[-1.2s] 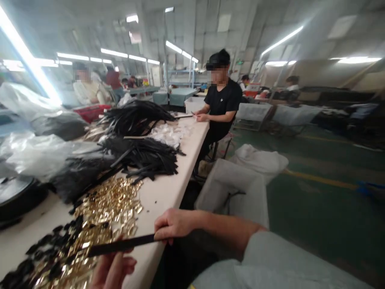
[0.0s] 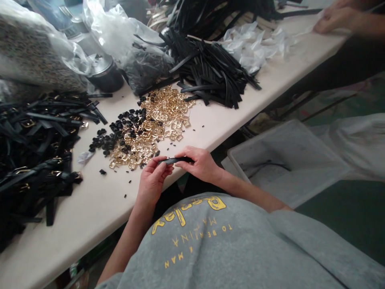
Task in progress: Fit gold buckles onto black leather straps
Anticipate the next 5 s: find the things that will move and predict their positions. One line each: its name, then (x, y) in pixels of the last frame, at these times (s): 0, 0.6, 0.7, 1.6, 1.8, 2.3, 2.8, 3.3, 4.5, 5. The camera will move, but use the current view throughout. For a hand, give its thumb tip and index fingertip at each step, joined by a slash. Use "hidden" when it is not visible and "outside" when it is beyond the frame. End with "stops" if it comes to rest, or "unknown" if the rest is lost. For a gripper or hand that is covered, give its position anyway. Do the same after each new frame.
black leather strap: (176, 161) (177, 166) (177, 166) (185, 163) (185, 164) (181, 162) (178, 167) (175, 166) (173, 156) (177, 154)
left hand: (167, 163)/(166, 159) (170, 163)/(167, 159) (170, 164)/(166, 157) (178, 167)/(179, 163) (177, 167)/(181, 165) (164, 170)/(160, 165) (170, 171)/(168, 173) (170, 166)/(167, 170) (142, 155)/(142, 155) unknown
right hand: (177, 162)/(175, 160) (180, 163)/(180, 169) (179, 166)/(177, 165) (183, 166)/(184, 168) (184, 166)/(184, 168) (183, 165)/(184, 165) (181, 166)/(181, 166) (176, 170)/(174, 165) (173, 159)/(176, 161) (170, 157)/(179, 155)

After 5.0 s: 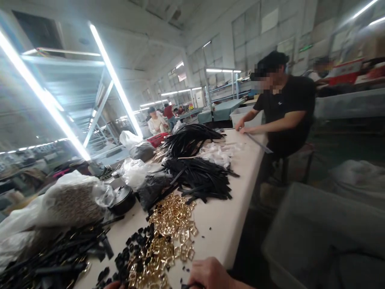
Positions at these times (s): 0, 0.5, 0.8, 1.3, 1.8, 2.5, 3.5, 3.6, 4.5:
black leather strap: (191, 286) (182, 275) (180, 264) (180, 274) (181, 269) (183, 273) (178, 268) (180, 268) (182, 273)
small black keeper loop: outside (158, 280) (163, 274) (166, 276) (166, 270) (173, 277) hidden hidden hidden
right hand: outside/(194, 287) outside/(176, 277) (174, 267)/(176, 266) (171, 280)/(176, 279) (173, 270)/(175, 271) (179, 278)/(181, 279) (178, 270)/(174, 260) (176, 275)/(176, 273) (179, 280)/(185, 283)

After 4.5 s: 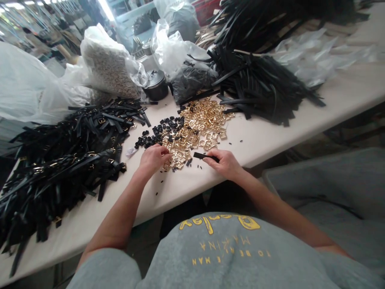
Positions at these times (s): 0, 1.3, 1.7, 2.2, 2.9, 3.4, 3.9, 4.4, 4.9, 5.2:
black leather strap: (207, 157) (205, 152) (208, 153) (204, 158) (207, 146) (209, 152) (212, 156) (216, 160) (211, 156) (213, 161)
gold buckle: (168, 157) (185, 144) (194, 145) (193, 146) (206, 145) (203, 148) (206, 154) (209, 155) stops
left hand: (171, 156)/(170, 156) (185, 141)/(180, 141) (192, 144)/(185, 141) (194, 145)/(190, 142) (198, 147)/(192, 143) (202, 152)/(196, 148) (206, 157)/(201, 153) (207, 158)/(204, 155) (207, 161)/(205, 149) (207, 163)/(204, 151)
right hand: (204, 159)/(207, 162) (204, 155)/(210, 162) (208, 154)/(209, 161) (201, 155)/(201, 162) (205, 145)/(205, 153) (202, 151)/(203, 158) (203, 158)/(206, 162) (208, 160)/(207, 164) (210, 156)/(212, 163) (211, 157)/(205, 163)

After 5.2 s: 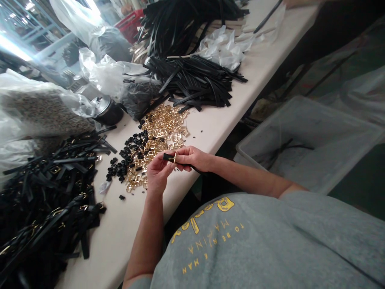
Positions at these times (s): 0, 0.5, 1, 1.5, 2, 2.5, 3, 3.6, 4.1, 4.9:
black leather strap: (179, 161) (182, 157) (181, 153) (184, 158) (183, 156) (174, 139) (195, 129) (193, 137) (179, 167) (181, 163)
gold buckle: (174, 159) (183, 157) hidden hidden hidden hidden hidden hidden (181, 166) (181, 163)
left hand: (175, 165)/(169, 155) (163, 159)/(154, 148) (166, 165)/(170, 143) (163, 163)/(169, 148) (169, 164)/(177, 151) (189, 179)/(191, 174) (164, 167)/(164, 164) (161, 164)/(154, 156) (167, 175)/(158, 160) (174, 167)/(173, 158)
right hand: (173, 158)/(174, 165) (181, 158)/(184, 161) (178, 155)/(176, 156) (182, 158)/(178, 158) (181, 156)/(179, 159) (172, 142)/(170, 143) (195, 132)/(193, 132) (191, 140)/(192, 143) (180, 168)/(180, 172) (181, 163)/(182, 168)

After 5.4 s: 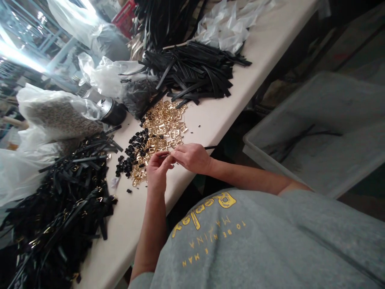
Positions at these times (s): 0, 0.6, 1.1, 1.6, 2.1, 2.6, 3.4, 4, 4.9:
black leather strap: (176, 153) (177, 160) (180, 161) (181, 159) (175, 171) (176, 172) (175, 169) (175, 169) (180, 164)
gold buckle: (171, 153) (180, 160) (176, 161) (178, 158) (169, 171) (174, 173) (177, 169) (177, 170) (180, 163)
left hand: (172, 156)/(168, 154) (168, 159)/(165, 150) (173, 167)/(173, 156) (178, 161)/(176, 156) (169, 170)/(167, 167) (175, 173)/(174, 167) (178, 172)/(175, 170) (176, 169)/(173, 168) (176, 174)/(174, 168)
right hand: (171, 158)/(174, 158) (180, 161)/(181, 166) (181, 163)/(181, 167) (179, 162)/(179, 164) (181, 173)/(184, 178) (184, 176)/(183, 180) (179, 173)/(185, 178) (185, 171)/(189, 175) (181, 166)/(188, 168)

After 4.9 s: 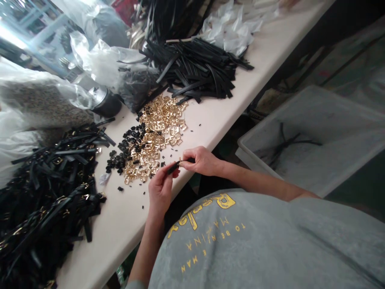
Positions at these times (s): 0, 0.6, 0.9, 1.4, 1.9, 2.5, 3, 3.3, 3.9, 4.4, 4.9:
black leather strap: (179, 163) (176, 166) (163, 155) (159, 137) (160, 128) (154, 140) (151, 144) (148, 144) (146, 146) (149, 150) (154, 152)
gold buckle: (180, 162) (174, 165) (161, 161) (165, 149) (173, 149) (170, 151) (167, 156) (164, 157) (165, 155) (167, 158) (170, 157)
small black keeper loop: hidden hidden (165, 152) (160, 140) (167, 137) (162, 145) (157, 149) (157, 151) (158, 152) (160, 155) (164, 155)
left hand: (175, 174)/(174, 167) (177, 169)/(174, 170) (163, 159)/(163, 161) (168, 155)/(170, 155) (116, 183)/(118, 182) (121, 192)/(121, 188) (135, 174)/(131, 172) (149, 163)/(144, 167) (154, 160)/(152, 162) (161, 160)/(156, 159) (163, 160)/(161, 159)
right hand: (181, 166)/(188, 168) (178, 165)/(183, 165) (167, 151)/(171, 152) (163, 153)/(162, 154) (168, 150)/(173, 150) (166, 153)/(173, 153) (164, 159)/(169, 158) (159, 160)/(165, 160) (162, 158)/(165, 159) (165, 159)/(167, 161) (169, 160)/(172, 161)

